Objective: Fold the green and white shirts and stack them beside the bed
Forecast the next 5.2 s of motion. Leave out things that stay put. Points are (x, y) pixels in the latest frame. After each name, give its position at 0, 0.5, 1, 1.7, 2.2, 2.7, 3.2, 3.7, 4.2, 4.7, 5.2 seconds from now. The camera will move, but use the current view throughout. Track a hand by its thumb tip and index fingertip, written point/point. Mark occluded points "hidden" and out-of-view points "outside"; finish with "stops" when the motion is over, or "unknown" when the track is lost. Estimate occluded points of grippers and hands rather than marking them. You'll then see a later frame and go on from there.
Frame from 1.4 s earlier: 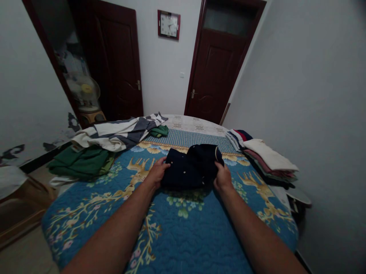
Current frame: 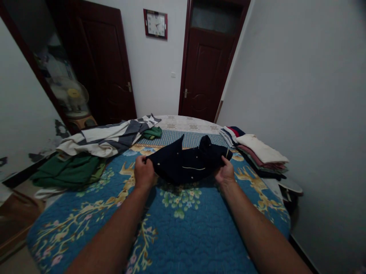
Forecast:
navy dotted shirt: (186, 161) (187, 163) (171, 165) (177, 163) (162, 197) (161, 201) (180, 206) (194, 203) (197, 202) (164, 187) (125, 156)
left hand: (149, 160)/(149, 157) (147, 169)/(154, 159) (116, 158)/(117, 161) (142, 161)/(133, 153) (149, 158)/(141, 156) (150, 163)/(146, 153) (176, 185)/(189, 171) (183, 187)/(178, 169) (177, 208)/(184, 199) (122, 198)/(130, 190) (65, 154)/(72, 141)
right hand: (220, 155)/(215, 151) (221, 155)/(217, 150) (225, 155)/(221, 149) (218, 157)/(219, 149) (186, 238)/(180, 224) (200, 220)/(179, 213) (190, 174)/(187, 173) (236, 151)/(233, 152) (241, 153)/(240, 158) (219, 162)/(221, 162) (186, 121)/(188, 118)

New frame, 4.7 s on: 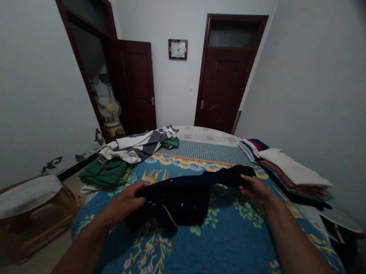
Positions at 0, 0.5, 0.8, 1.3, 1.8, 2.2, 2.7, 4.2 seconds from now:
navy dotted shirt: (183, 196) (148, 162) (146, 132) (140, 142) (151, 141) stops
white shirt: (295, 168) (295, 168) (295, 168) (295, 168) (295, 168) (295, 168) (292, 163) (200, 188)
left hand: (145, 202)/(152, 195) (109, 158)/(113, 148) (115, 138)/(118, 131) (123, 162)/(120, 150) (156, 167)/(154, 165) (183, 178)/(183, 177) (182, 178)/(182, 178) (186, 179)/(186, 169)
right hand: (239, 176)/(241, 177) (204, 133)/(206, 130) (188, 144)/(188, 138) (200, 180)/(196, 176) (249, 169)/(246, 162) (291, 180)/(296, 173) (290, 180)/(290, 174) (223, 180)/(219, 181)

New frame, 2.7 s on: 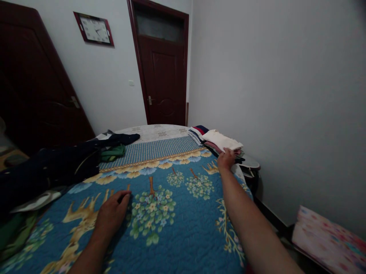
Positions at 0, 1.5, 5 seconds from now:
white shirt: (223, 140) (155, 195) (146, 197)
left hand: (130, 194)/(132, 193) (135, 193)/(134, 181) (120, 194)/(126, 185)
right hand: (224, 153)/(223, 148) (176, 175)/(173, 178) (175, 181)/(170, 185)

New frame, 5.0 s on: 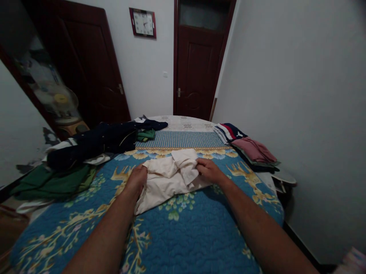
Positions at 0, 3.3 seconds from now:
white shirt: (170, 177) (170, 167)
left hand: (151, 168)/(155, 163) (134, 166)/(128, 162)
right hand: (198, 170)/(192, 173) (223, 158)/(227, 148)

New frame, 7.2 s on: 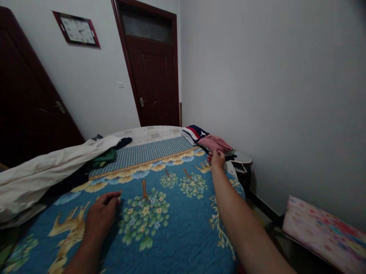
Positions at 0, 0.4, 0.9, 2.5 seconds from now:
pink shirt: (215, 143) (214, 144) (185, 153) (154, 195)
left hand: (118, 197)/(120, 195) (120, 198)/(123, 195) (126, 192)/(124, 188) (132, 192)/(134, 194)
right hand: (214, 150)/(216, 150) (214, 150)/(216, 151) (184, 157)/(184, 155) (169, 169)/(168, 166)

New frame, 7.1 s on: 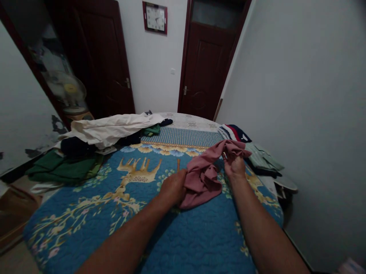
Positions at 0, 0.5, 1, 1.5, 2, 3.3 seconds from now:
pink shirt: (206, 174) (185, 166) (183, 161) (185, 166) (193, 167) hidden
right hand: (237, 148)/(233, 146) (235, 152)/(234, 149) (240, 151)/(238, 149) (243, 152)/(242, 151) (237, 153)/(236, 153) (164, 169)/(161, 163)

